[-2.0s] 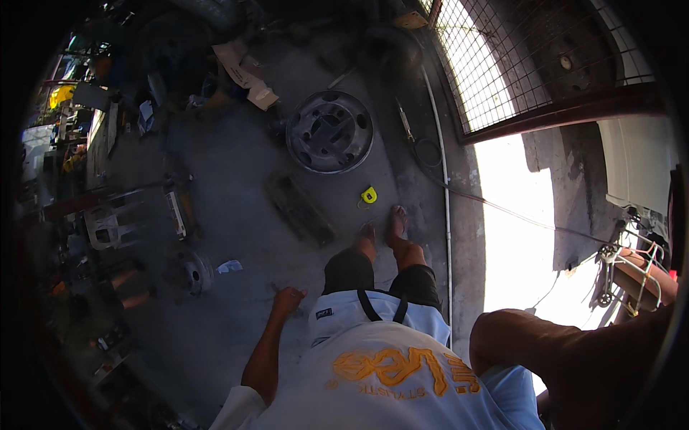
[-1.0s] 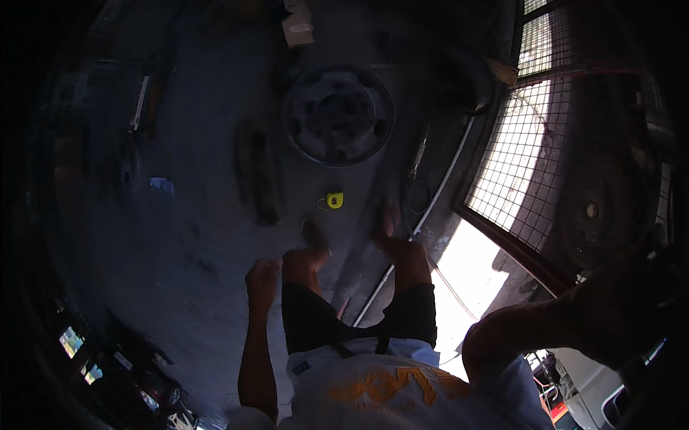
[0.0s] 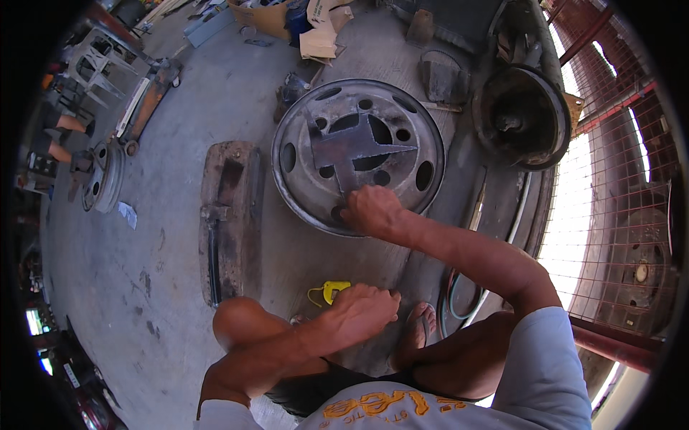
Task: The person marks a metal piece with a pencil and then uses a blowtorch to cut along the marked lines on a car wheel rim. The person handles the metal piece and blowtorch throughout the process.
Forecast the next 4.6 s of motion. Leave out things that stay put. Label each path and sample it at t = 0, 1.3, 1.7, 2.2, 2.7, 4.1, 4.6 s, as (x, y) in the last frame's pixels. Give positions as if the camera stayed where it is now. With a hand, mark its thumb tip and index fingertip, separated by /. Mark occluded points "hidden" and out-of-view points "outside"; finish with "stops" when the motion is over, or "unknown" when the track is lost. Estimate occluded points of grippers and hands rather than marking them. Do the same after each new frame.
T-shaped steel plate: (350, 150) (373, 154) (359, 150) stops
brass cutting torch: (477, 212) (477, 212) (477, 212) (477, 212) (477, 212) (504, 229) (519, 156)
black lighter: hidden hidden hidden hidden hidden (391, 250) (331, 105)
left hand: (395, 319)/(383, 305) (393, 308)/(382, 296) (390, 303)/(377, 292) (386, 302)/(373, 291) (381, 292)/(379, 275) (395, 255)/(379, 245) (332, 115)/(320, 107)
right hand: (347, 213)/(360, 212) (372, 214)/(394, 205) (353, 213)/(378, 202) (359, 209)/(385, 201) (408, 216)/(433, 215) (480, 274)/(473, 265) (495, 248)/(496, 229)

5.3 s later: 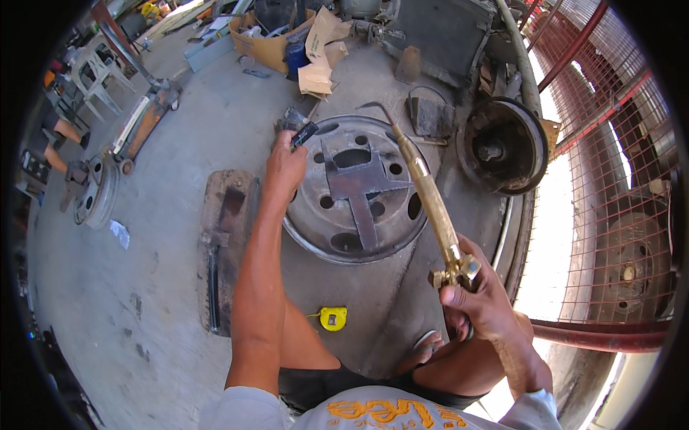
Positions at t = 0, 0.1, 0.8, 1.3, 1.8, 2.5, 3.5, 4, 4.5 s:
brass cutting torch: (433, 204) (426, 210) (427, 216) (482, 178) (472, 213) (475, 211) (446, 235) (449, 233) (448, 224)
black lighter: (304, 134) (300, 135) (369, 188) (426, 236) (436, 178) (468, 186) (439, 210) (439, 210) (437, 199)
left hand: (301, 147)/(292, 137) (303, 147)/(291, 140) (333, 132)/(319, 156) (441, 245)/(413, 251) (461, 180)/(456, 205) (483, 183)/(468, 157) (451, 208)/(444, 191) (453, 204)/(441, 183) (447, 199)/(440, 188)
right hand: (446, 284)/(449, 247) (455, 291)/(454, 246) (461, 275)/(453, 268) (516, 225)/(504, 228) (493, 237)/(483, 239) (498, 250)/(494, 247) (445, 281)/(450, 297) (448, 281)/(443, 286) (468, 257)/(476, 249)

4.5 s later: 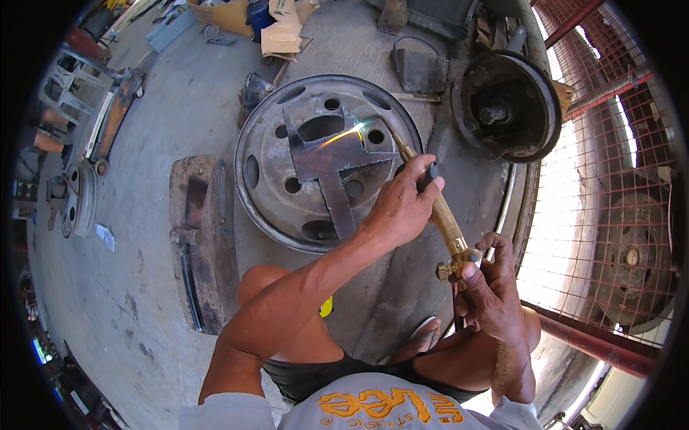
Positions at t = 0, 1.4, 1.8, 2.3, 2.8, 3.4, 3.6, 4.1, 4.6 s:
right hand: (465, 264)/(476, 246) (462, 260)/(467, 251) (459, 262)/(467, 249) (443, 273)/(464, 248) (442, 269)/(464, 247) (442, 269)/(465, 246) (443, 269)/(466, 246) (461, 261)/(471, 250) (461, 259)/(469, 250)

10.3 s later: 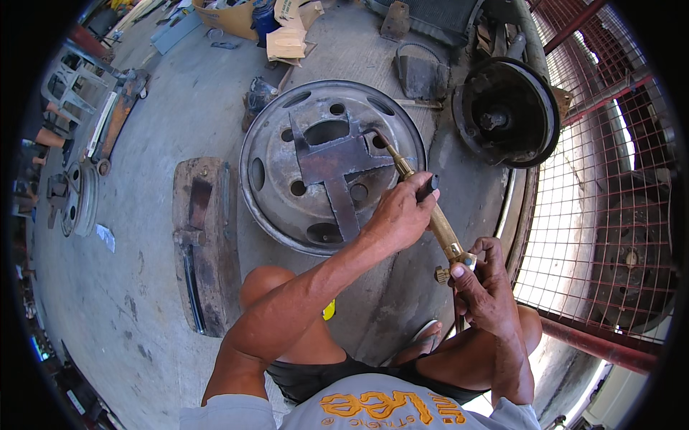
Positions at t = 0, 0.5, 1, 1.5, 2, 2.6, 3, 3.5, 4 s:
right hand: (453, 265)/(472, 254) (455, 265)/(470, 256) (457, 263)/(468, 255) (460, 263)/(469, 255) (461, 262)/(469, 255) (462, 265)/(468, 258) (467, 258)/(462, 253) stops

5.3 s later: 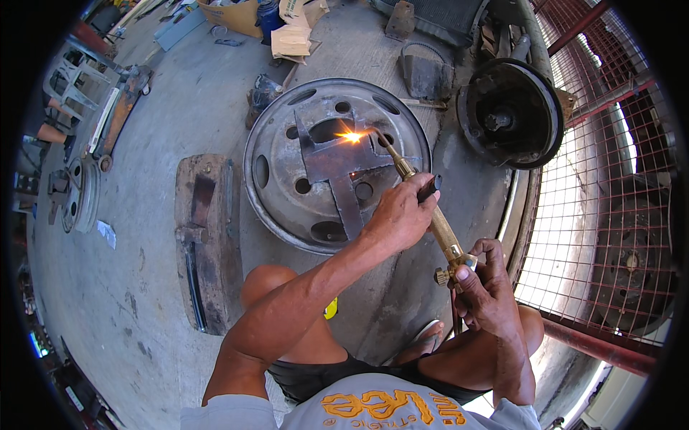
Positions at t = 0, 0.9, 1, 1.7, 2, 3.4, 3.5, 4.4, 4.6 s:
left hand: (437, 192)/(428, 181) (438, 191)/(431, 183) (438, 191)/(430, 183) (436, 192)/(428, 181) (436, 191)/(428, 180) (432, 191)/(425, 193) stops

